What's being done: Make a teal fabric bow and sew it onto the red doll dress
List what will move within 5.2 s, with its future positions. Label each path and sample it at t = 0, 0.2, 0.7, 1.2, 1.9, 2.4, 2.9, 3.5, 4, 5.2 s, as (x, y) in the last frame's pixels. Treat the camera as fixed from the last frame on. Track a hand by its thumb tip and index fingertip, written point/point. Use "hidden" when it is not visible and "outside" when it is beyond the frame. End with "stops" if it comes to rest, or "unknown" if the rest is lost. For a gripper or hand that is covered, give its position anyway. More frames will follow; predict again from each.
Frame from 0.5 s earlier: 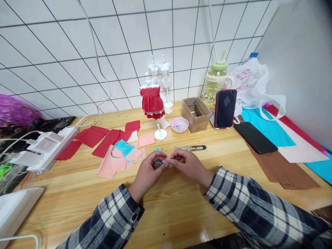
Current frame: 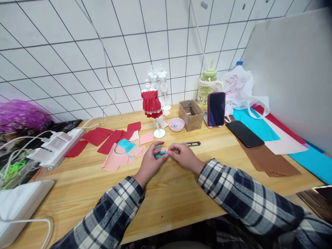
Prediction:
left hand: (169, 154)/(164, 144) (168, 155)/(164, 144) (168, 156)/(164, 146) (168, 153)/(167, 150) (163, 143)/(163, 142) (164, 146)/(163, 147) (167, 149)/(166, 150) (166, 150)/(165, 152) (167, 151)/(166, 151) (165, 149)/(164, 151)
right hand: (168, 152)/(168, 153) (167, 152)/(169, 154) (168, 152)/(169, 153) (169, 151)/(169, 153) (169, 145)/(170, 146) (167, 150)/(169, 151) (169, 148)/(170, 149) (168, 150)/(169, 150) (168, 151)/(169, 152) (168, 151)/(169, 152)

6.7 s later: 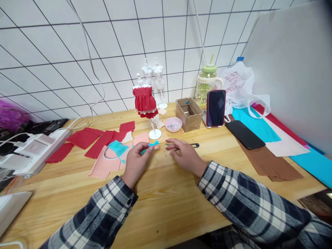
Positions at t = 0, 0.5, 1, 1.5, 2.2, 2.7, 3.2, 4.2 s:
small teal fabric piece: (150, 147) (158, 150) (151, 147) (147, 148) (141, 149) stops
left hand: (154, 147)/(153, 148) (157, 151)/(157, 150) (155, 148)/(154, 147) (157, 152)/(161, 149) (165, 159)/(164, 161) (164, 157)/(163, 158) (165, 158)/(164, 161) (163, 155)/(163, 157)
right hand: (173, 152)/(166, 142) (169, 150)/(168, 155) (173, 150)/(169, 141) (166, 153)/(168, 156) (166, 156)/(166, 156) (165, 155)/(166, 157) (166, 156)/(168, 157) (164, 157)/(165, 156)

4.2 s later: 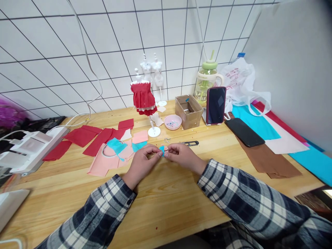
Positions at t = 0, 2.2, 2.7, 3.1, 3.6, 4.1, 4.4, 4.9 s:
small teal fabric bow: (162, 149) (169, 155) stops
thin white tape roll: (109, 150) hidden (102, 136) (117, 139) (143, 145) (156, 150) (155, 150) (158, 151)
ragged teal fabric scrap: (117, 145) (117, 145) (109, 136) (103, 148) (94, 166) stops
right hand: (163, 155)/(164, 154) (170, 153)/(166, 146) (169, 153)/(165, 149) (168, 154)/(165, 153) (166, 151)/(165, 138) (164, 157)/(162, 145) (164, 158)/(163, 149) (163, 157)/(162, 152)

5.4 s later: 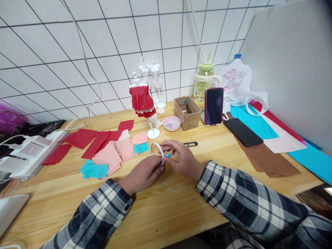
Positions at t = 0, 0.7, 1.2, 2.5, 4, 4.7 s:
small teal fabric bow: (169, 156) (169, 156) (169, 156) (169, 156) (163, 160) hidden
thin white tape roll: (158, 154) (150, 153) (150, 153) (130, 142) (136, 147) (136, 147)
left hand: (164, 167)/(165, 168) (161, 163)/(160, 165) (160, 162)/(162, 159) (139, 147)/(139, 150) (160, 170)/(163, 173) (160, 164)/(163, 168)
right hand: (165, 159)/(160, 146) (163, 160)/(160, 156) (162, 160)/(160, 153) (167, 153)/(167, 154) (164, 163)/(161, 159) (163, 159)/(162, 159)

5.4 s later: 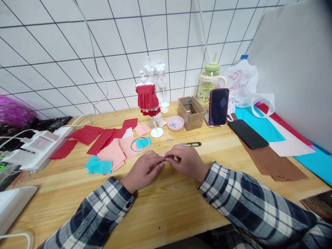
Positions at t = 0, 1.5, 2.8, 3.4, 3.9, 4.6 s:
left hand: (164, 165)/(167, 165) (162, 162)/(164, 165) (155, 161)/(159, 166) (159, 158)/(159, 164) (155, 161)/(159, 167) (161, 161)/(162, 167)
right hand: (166, 159)/(165, 159) (166, 161)/(165, 161) (165, 165)/(159, 162) (165, 164)/(159, 158) (166, 166)/(159, 163) (166, 163)/(161, 162)

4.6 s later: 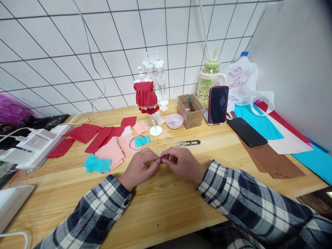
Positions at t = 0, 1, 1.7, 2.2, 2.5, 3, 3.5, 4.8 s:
left hand: (160, 160)/(160, 165) (159, 162)/(158, 170) (160, 161)/(164, 165) (162, 162)/(166, 165) (164, 163)/(168, 166) (159, 160)/(164, 162) (158, 159)/(162, 162) (156, 155)/(160, 158)
right hand: (165, 161)/(160, 160) (164, 163)/(162, 161) (169, 156)/(168, 156) (199, 115)/(198, 116) (197, 111)/(196, 110) (180, 132)/(176, 129) (163, 156)/(162, 155) (168, 148)/(168, 148)

